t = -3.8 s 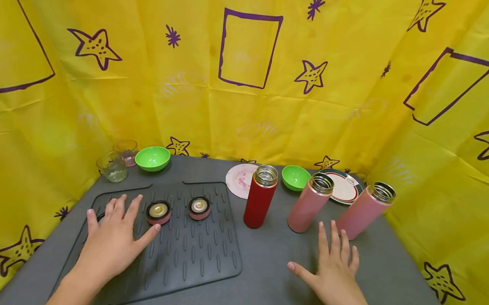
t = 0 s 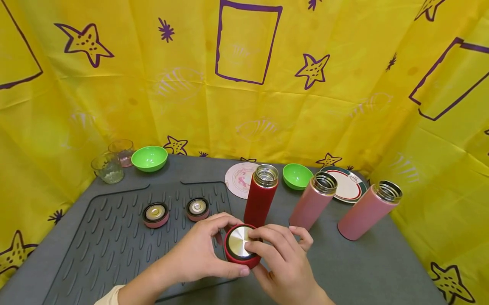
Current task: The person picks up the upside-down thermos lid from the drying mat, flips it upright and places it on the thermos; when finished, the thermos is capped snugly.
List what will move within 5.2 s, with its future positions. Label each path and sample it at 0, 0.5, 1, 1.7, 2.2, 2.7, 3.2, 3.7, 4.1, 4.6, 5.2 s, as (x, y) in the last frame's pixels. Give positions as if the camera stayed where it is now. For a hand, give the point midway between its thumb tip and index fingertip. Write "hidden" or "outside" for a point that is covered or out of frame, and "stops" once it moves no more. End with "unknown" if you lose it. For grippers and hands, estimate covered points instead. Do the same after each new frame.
red thermos lid: (242, 245) (237, 241) (233, 225) (256, 171) (269, 166) (269, 170) stops
left hand: (245, 252) (239, 246) (235, 231) (255, 175) (269, 168) stops
right hand: (247, 251) (260, 228) (259, 206) (253, 211) (254, 212) (254, 213) (252, 211) stops

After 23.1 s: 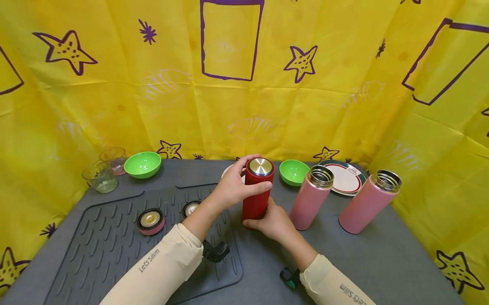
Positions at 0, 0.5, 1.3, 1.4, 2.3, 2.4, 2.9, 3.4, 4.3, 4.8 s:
pink thermos lid: (151, 221) (151, 221) (152, 220) (152, 220) (186, 222) (198, 226) (230, 250) (238, 244) (237, 225) (235, 220)
left hand: (261, 170) (220, 187) (150, 224) (150, 223) (185, 228) (196, 232) (229, 255) (237, 250) (239, 231) (236, 225)
right hand: (248, 212) (262, 215) (270, 241) (270, 242) (246, 245) (241, 244) (229, 258) (237, 253) (304, 206) (300, 208)

